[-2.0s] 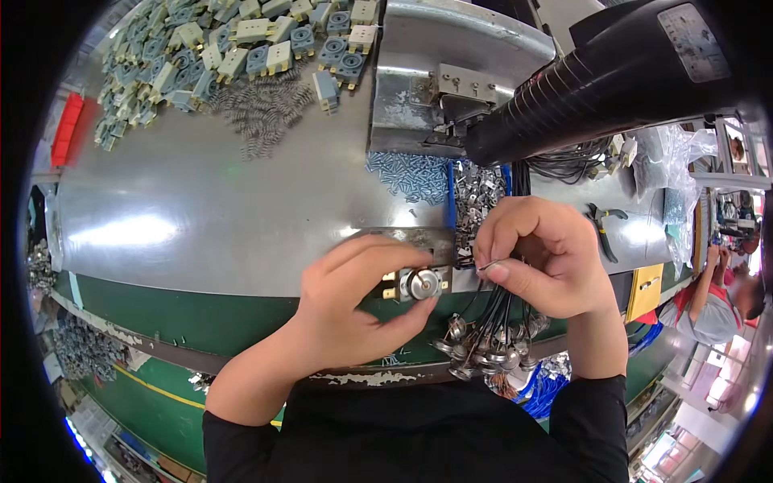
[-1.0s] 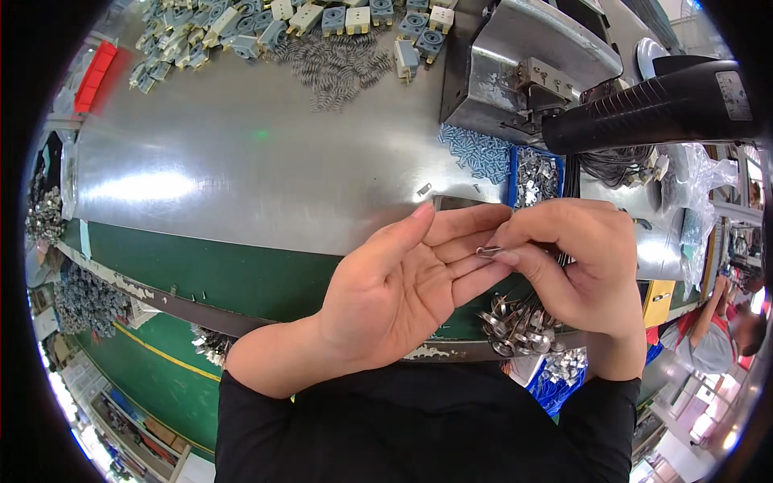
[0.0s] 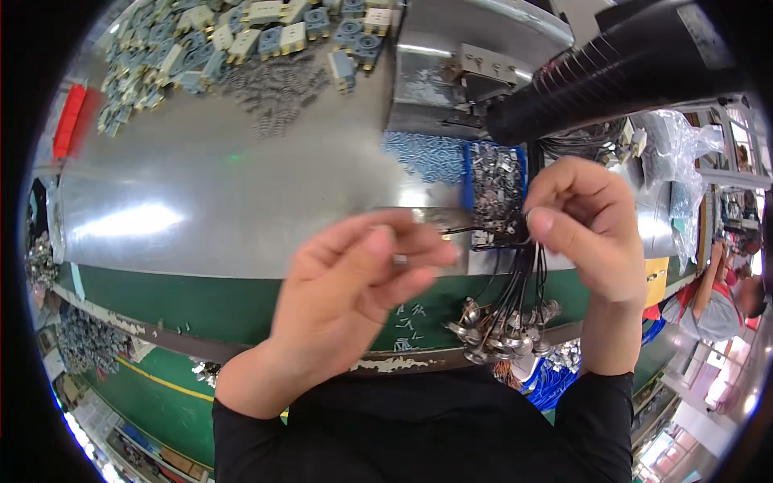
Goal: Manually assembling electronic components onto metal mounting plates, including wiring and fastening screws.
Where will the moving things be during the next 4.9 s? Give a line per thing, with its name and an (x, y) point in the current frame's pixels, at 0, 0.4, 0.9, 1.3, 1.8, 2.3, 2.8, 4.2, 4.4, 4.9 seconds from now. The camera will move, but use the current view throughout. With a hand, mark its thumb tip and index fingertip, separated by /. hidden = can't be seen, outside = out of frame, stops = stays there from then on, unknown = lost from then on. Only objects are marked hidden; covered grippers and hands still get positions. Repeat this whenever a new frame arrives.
small metal clip: (399, 258) (307, 220) (333, 202) (336, 205) (332, 207) (335, 208) (336, 209) (369, 212) (421, 217) (442, 202)
small metal clip: (527, 214) (510, 211) hidden hidden hidden hidden hidden hidden hidden hidden
small metal clip: hidden hidden hidden hidden hidden hidden hidden hidden (513, 199) (533, 185)
left hand: (377, 239)/(425, 223) (282, 203)/(304, 166) (304, 211)/(332, 165) (307, 211)/(336, 169) (303, 216)/(331, 174) (306, 217)/(333, 176) (307, 218)/(334, 176) (338, 209)/(365, 186) (396, 215)/(425, 195) (429, 197)/(454, 182)
right hand: (525, 207)/(517, 212) (521, 219)/(520, 206) (499, 229)/(495, 217) (499, 223)/(495, 211) (513, 223)/(509, 214) (503, 230)/(499, 217) (505, 234)/(501, 216) (507, 226)/(514, 217) (520, 203)/(528, 197) (537, 182)/(539, 182)

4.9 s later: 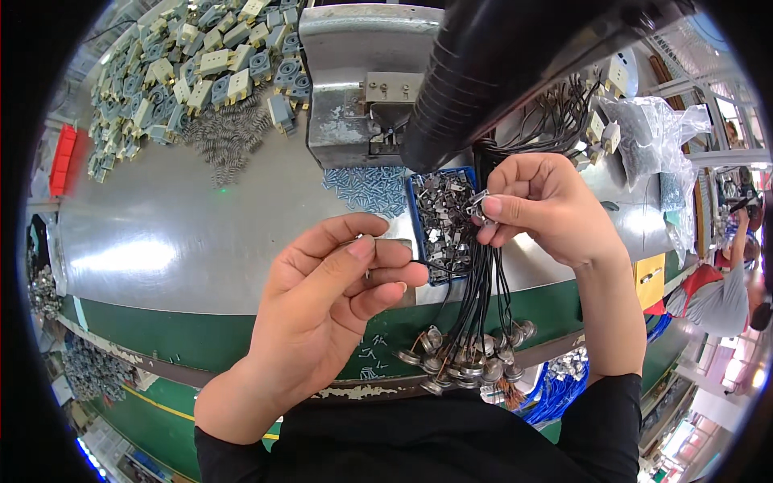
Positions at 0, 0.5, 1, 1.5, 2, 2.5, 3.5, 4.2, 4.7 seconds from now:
thermostat with round metal cap: (360, 282) (360, 282) (360, 282) (360, 282) (360, 282) (360, 282) (375, 289) stops
small metal clip: (366, 239) (364, 237) (361, 234) (428, 193) hidden hidden hidden hidden hidden
small metal clip: (478, 205) (485, 219) (453, 195) (460, 197) (499, 185) (515, 237) (390, 288) (396, 297) hidden
right hand: (481, 202)/(487, 201) (492, 203)/(482, 187) (466, 201)/(452, 170) (475, 202)/(461, 170) (502, 196)/(503, 155) (510, 246)/(496, 225) (412, 287)/(383, 229) (426, 289)/(375, 239) (437, 293)/(350, 261)

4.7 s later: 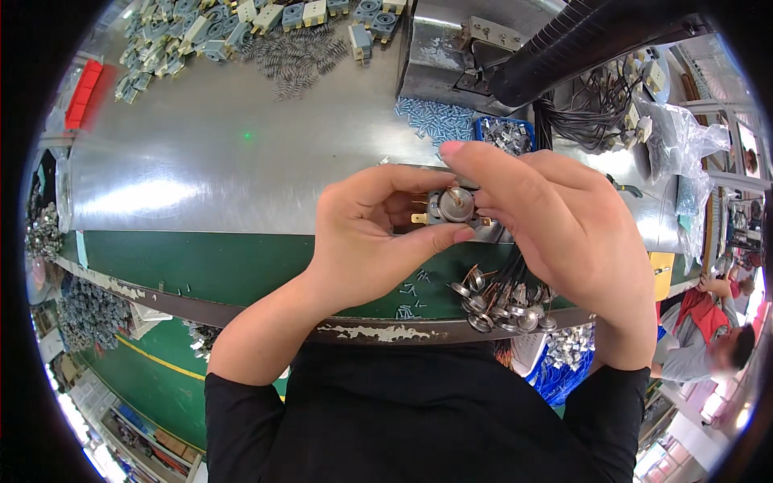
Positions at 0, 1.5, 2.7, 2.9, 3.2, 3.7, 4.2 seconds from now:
thermostat with round metal cap: (454, 205) (450, 204) (440, 193) (439, 192) (440, 194) (423, 195) (432, 209)
left hand: (458, 234)/(451, 177) (453, 231)/(446, 174) (444, 222)/(435, 167) (443, 223)/(430, 166) (443, 216)/(436, 166) (414, 217)/(422, 173) (425, 226)/(443, 198)
right hand: (511, 213)/(458, 154) (497, 231)/(488, 199) (494, 242)/(476, 202) (495, 254)/(473, 201) (492, 255)/(470, 202) (499, 203)/(492, 178) (627, 89)/(635, 16)

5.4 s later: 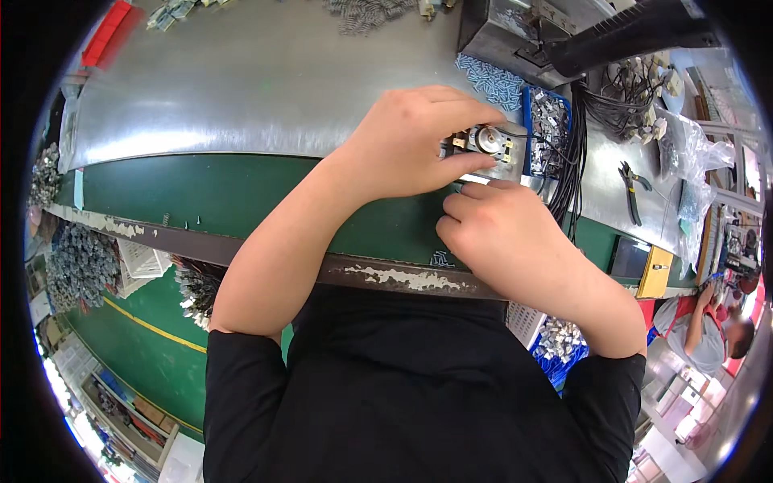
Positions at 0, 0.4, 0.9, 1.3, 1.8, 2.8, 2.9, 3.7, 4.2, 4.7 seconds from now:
black electric screwdriver: (628, 34) (628, 34) (652, 35) (665, 40) (664, 40) outside outside (655, 18) (690, 67) (691, 68)
left hand: (483, 160)/(500, 121) (481, 155)/(498, 113) (476, 136)/(476, 95) (483, 169)/(494, 112) (430, 122)/(451, 64) (439, 111)/(443, 104) (439, 111)/(443, 104) (441, 107)/(441, 98) (453, 101)/(476, 99) (488, 165)/(504, 120)
right hand: (470, 246)/(470, 239) (473, 230)/(477, 222) (712, 99)/(678, 28) unknown

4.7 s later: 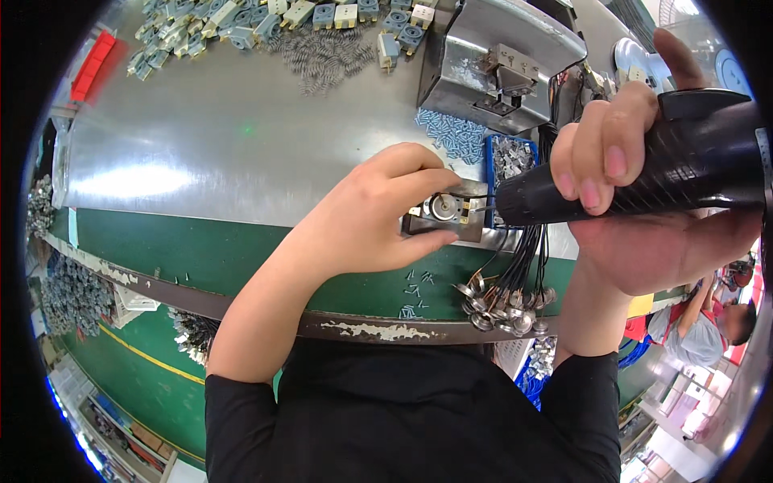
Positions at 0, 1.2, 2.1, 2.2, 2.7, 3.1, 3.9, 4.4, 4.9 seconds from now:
thermostat with round metal cap: (444, 206) (459, 209) (458, 209) (461, 209) (458, 207) stops
black electric screwdriver: (646, 173) (604, 182) (584, 205) (590, 206) (577, 212) (570, 215) (574, 223) (590, 221) (636, 168)
left hand: (444, 228)/(458, 183) (452, 225)/(466, 194) (456, 223)/(467, 194) (457, 221)/(468, 194) (457, 220)/(463, 197) (454, 220)/(459, 197) (460, 220)/(457, 199) (451, 221)/(461, 195) (452, 226)/(464, 197)

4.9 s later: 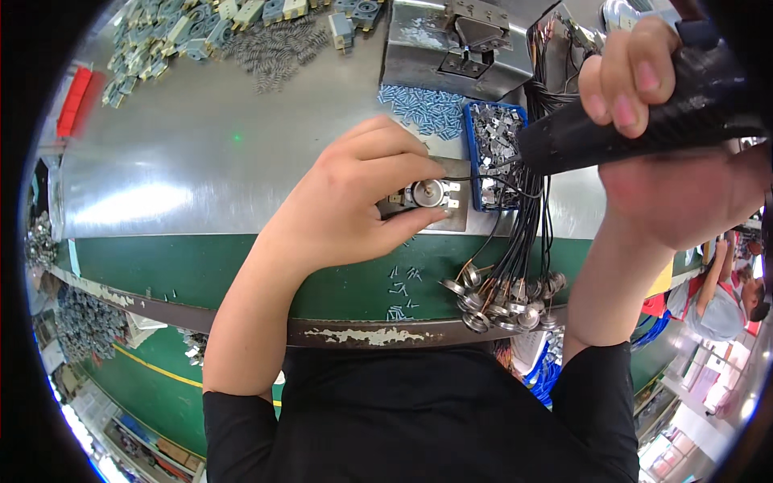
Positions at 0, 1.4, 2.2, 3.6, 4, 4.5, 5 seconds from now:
black electric screwdriver: (646, 117) (707, 115) (657, 100) (637, 146) (614, 159) (592, 163) (562, 162)
left hand: (430, 213)/(438, 178) (218, 163)/(206, 154) (436, 213)/(442, 164) (329, 158)/(327, 138) (432, 207)/(439, 168) (436, 210)/(444, 178) (433, 209)/(443, 176)

